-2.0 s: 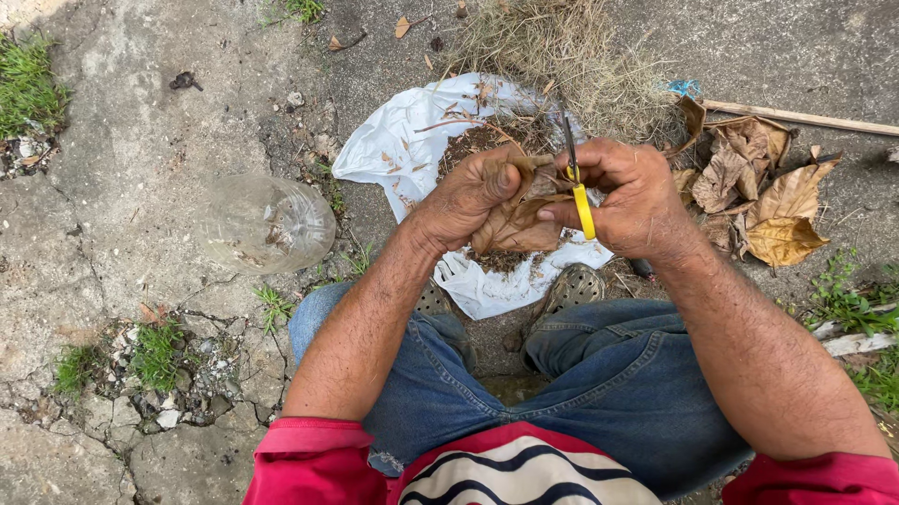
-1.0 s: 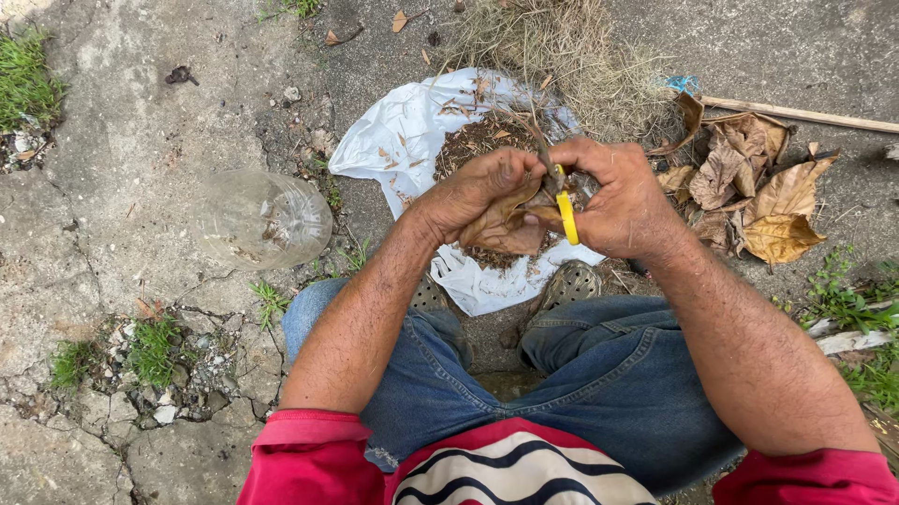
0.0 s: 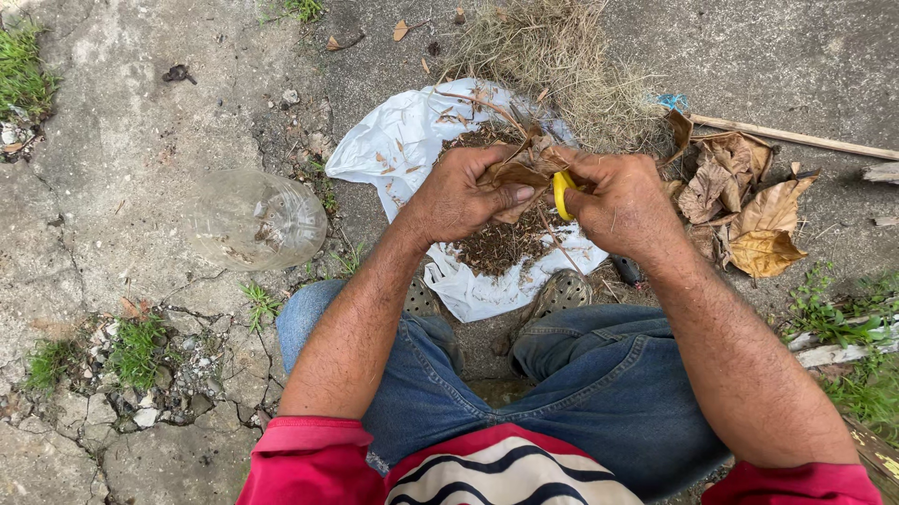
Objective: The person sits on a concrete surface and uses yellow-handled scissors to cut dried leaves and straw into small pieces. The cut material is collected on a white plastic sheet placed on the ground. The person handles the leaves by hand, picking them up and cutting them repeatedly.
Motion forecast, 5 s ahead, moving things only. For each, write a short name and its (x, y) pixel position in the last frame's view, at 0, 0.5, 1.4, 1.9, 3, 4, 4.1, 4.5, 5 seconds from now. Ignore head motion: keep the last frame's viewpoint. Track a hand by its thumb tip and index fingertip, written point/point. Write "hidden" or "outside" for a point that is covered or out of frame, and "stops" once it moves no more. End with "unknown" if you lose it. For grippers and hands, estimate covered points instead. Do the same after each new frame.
yellow-handled scissors: (559, 180) (555, 169) (552, 203) (552, 199) (561, 214) stops
bunch of dried brown leaves: (520, 168) (500, 153) (485, 174) (487, 183) (483, 204) stops
left hand: (532, 195)/(534, 175) (510, 172)/(511, 151) (497, 161)/(502, 177) (503, 182)/(499, 182) (496, 211)/(481, 213) (497, 213)/(489, 212) stops
right hand: (559, 191)/(552, 163) (547, 199)/(546, 169) (539, 240)/(543, 209) (538, 250)/(559, 199) (554, 264)/(555, 225) (563, 260)/(571, 226) (562, 238)/(568, 219) (561, 269)/(565, 202) (561, 272)/(562, 206)

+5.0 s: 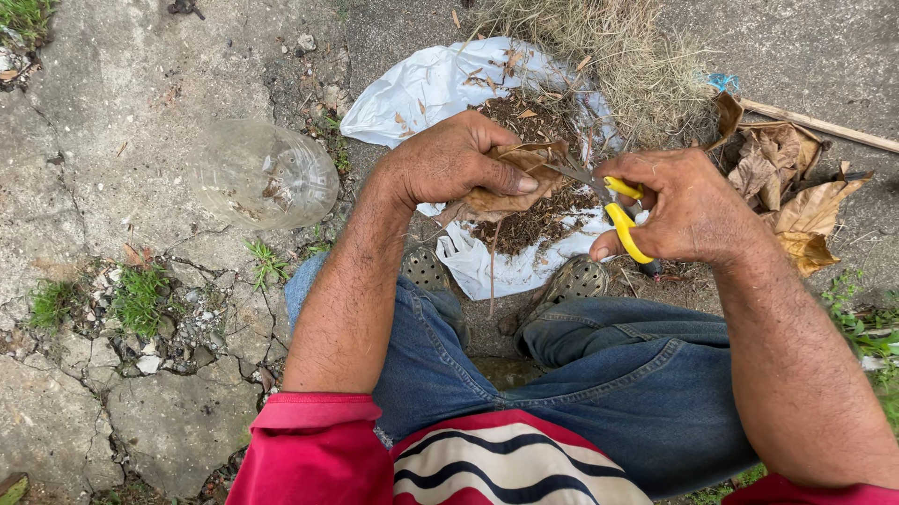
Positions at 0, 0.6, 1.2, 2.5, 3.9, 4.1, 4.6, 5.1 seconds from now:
yellow-handled scissors: (604, 194) (601, 196) (599, 194) (597, 195) (600, 191) (600, 188) (603, 172) (604, 189)
bunch of dried brown leaves: (517, 178) (518, 181) (522, 184) (522, 184) (529, 168) (534, 165) stops
left hand: (532, 189)/(526, 180) (533, 193)/(526, 183) (538, 196)/(529, 185) (541, 197)/(539, 181) (546, 169)/(545, 162) (552, 170)/(553, 161) (555, 160)/(559, 153) (560, 161)/(556, 156)
right hand: (590, 254)/(599, 182) (591, 253)/(600, 190) (583, 254)/(604, 179) (581, 251)/(604, 182) (582, 253)/(598, 174) (574, 246)/(596, 176) (573, 230)/(597, 181) (572, 230)/(614, 188)

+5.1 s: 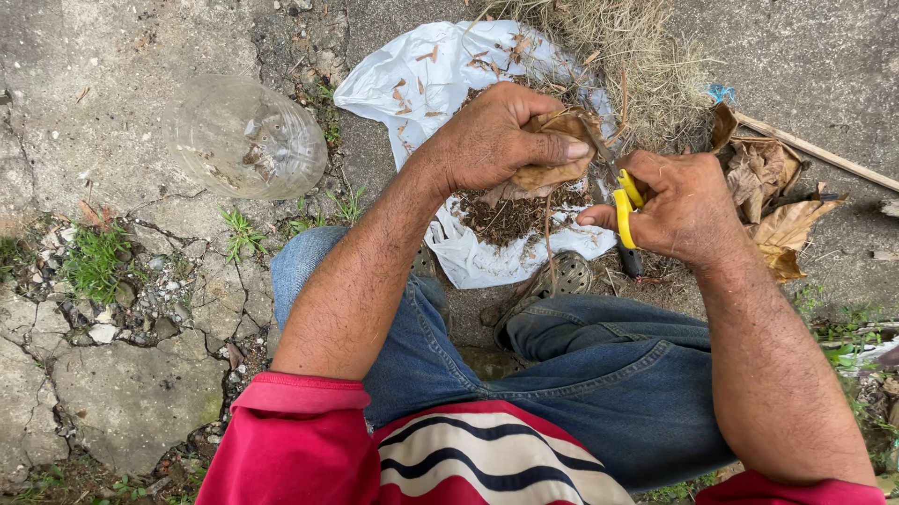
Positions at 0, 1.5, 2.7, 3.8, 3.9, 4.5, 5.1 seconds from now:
yellow-handled scissors: (615, 187) (614, 196) (625, 198) (612, 188) (609, 193) (669, 168) (621, 214)
bunch of dried brown leaves: (555, 151) (551, 174) (555, 165) (550, 154) (552, 156) (545, 170) (528, 136)
left hand: (583, 154)/(575, 147) (577, 188)/(560, 177) (576, 176)/(577, 157) (569, 157)/(558, 155) (568, 163)/(564, 155) (567, 171)/(568, 165) (550, 135)/(545, 132)
right hand: (579, 225)/(624, 186) (584, 233)/(632, 206) (596, 254)/(627, 186) (573, 226)/(628, 203) (572, 234)/(628, 208) (600, 189)/(634, 136) (606, 274)/(593, 241)

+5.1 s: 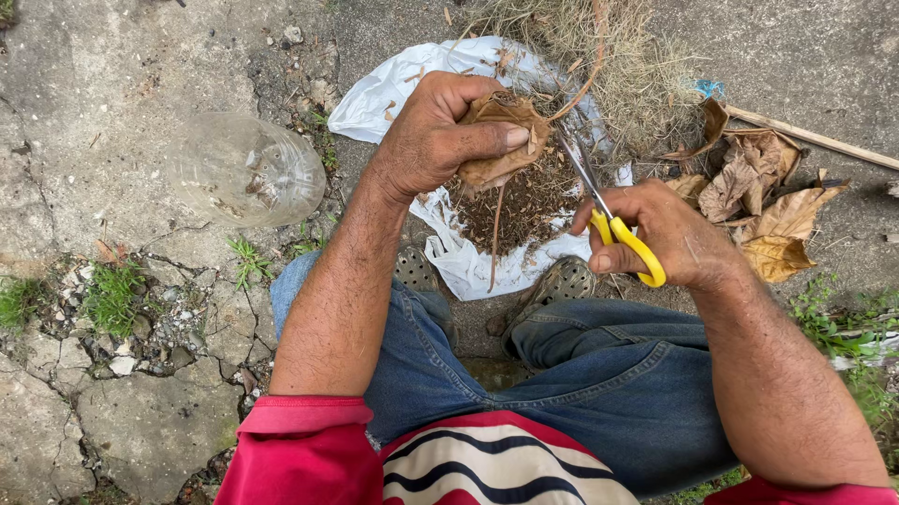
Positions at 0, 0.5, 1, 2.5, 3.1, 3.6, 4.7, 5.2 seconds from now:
yellow-handled scissors: (603, 210) (588, 191) (585, 203) (559, 166) (596, 194) (587, 185) (579, 193) (588, 182)
bunch of dried brown leaves: (501, 140) (522, 157) (507, 93) (516, 108) (531, 138) (537, 144) (527, 163) (528, 171)
left hand: (522, 138)/(518, 135) (541, 158)/(524, 158) (517, 79)/(525, 71) (518, 86)/(529, 80) (542, 138)/(534, 135) (549, 145)/(535, 140) (544, 164)/(532, 163) (541, 177)/(544, 166)
right hand: (591, 271)/(579, 239) (561, 239)/(574, 231) (546, 243)/(578, 202) (521, 190)/(568, 191) (565, 248)/(575, 195) (546, 224)/(571, 207) (542, 239)/(592, 216) (549, 243)/(586, 208)

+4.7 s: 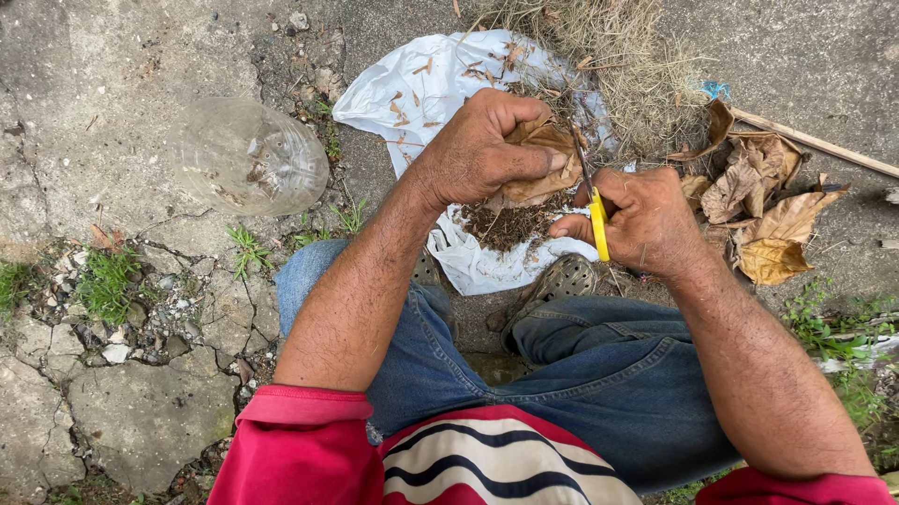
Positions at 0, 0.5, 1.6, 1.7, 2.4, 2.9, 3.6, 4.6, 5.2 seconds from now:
bunch of dried brown leaves: (541, 161) (541, 169) (542, 183) (545, 192) (547, 170) (545, 169) (547, 167) (544, 138) (547, 142)
left hand: (559, 163)/(546, 161) (555, 175)/(558, 165) (552, 194)/(555, 184) (557, 202)/(561, 189) (564, 175)/(556, 168) (562, 171)/(547, 167) (563, 171)/(555, 162) (550, 129)/(548, 125) (559, 137)/(553, 137)
right hand: (553, 239)/(603, 217) (560, 242)/(597, 208) (566, 248)/(616, 219) (562, 253)/(618, 220) (576, 263)/(624, 214) (568, 236)/(623, 216) (562, 235)/(615, 211) (567, 242)/(594, 207) (560, 238)/(593, 215)

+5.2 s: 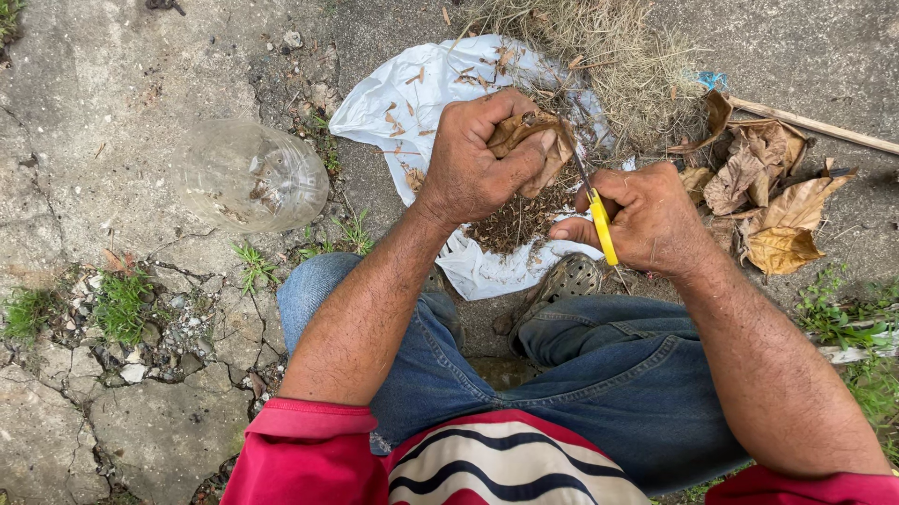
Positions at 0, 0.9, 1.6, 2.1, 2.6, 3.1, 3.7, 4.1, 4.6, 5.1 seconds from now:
yellow-handled scissors: (591, 194) (594, 193) (590, 197) (586, 191) (595, 203) (596, 209) (596, 178) (604, 164) (624, 144) (626, 172)
bunch of dried brown leaves: (534, 147) (531, 149) (535, 155) (542, 171) (530, 198) (532, 203) (545, 191) (551, 190) (555, 169) (522, 168)
left hand: (545, 141)/(539, 142) (542, 140)/(536, 137) (545, 150)/(534, 150) (552, 168)/(530, 165) (543, 206)/(548, 192) (536, 212)/(538, 199) (551, 203)/(526, 176) (553, 214)/(545, 164) (555, 173)/(555, 147) (529, 167)/(528, 144)
right hand: (555, 241)/(587, 216) (562, 257)/(581, 214) (555, 242)/(587, 216) (550, 243)/(585, 220) (570, 261)/(616, 209) (570, 246)/(619, 218) (554, 228)/(576, 217) (562, 199)/(570, 189) (571, 164)/(583, 167) (585, 214)/(623, 178)

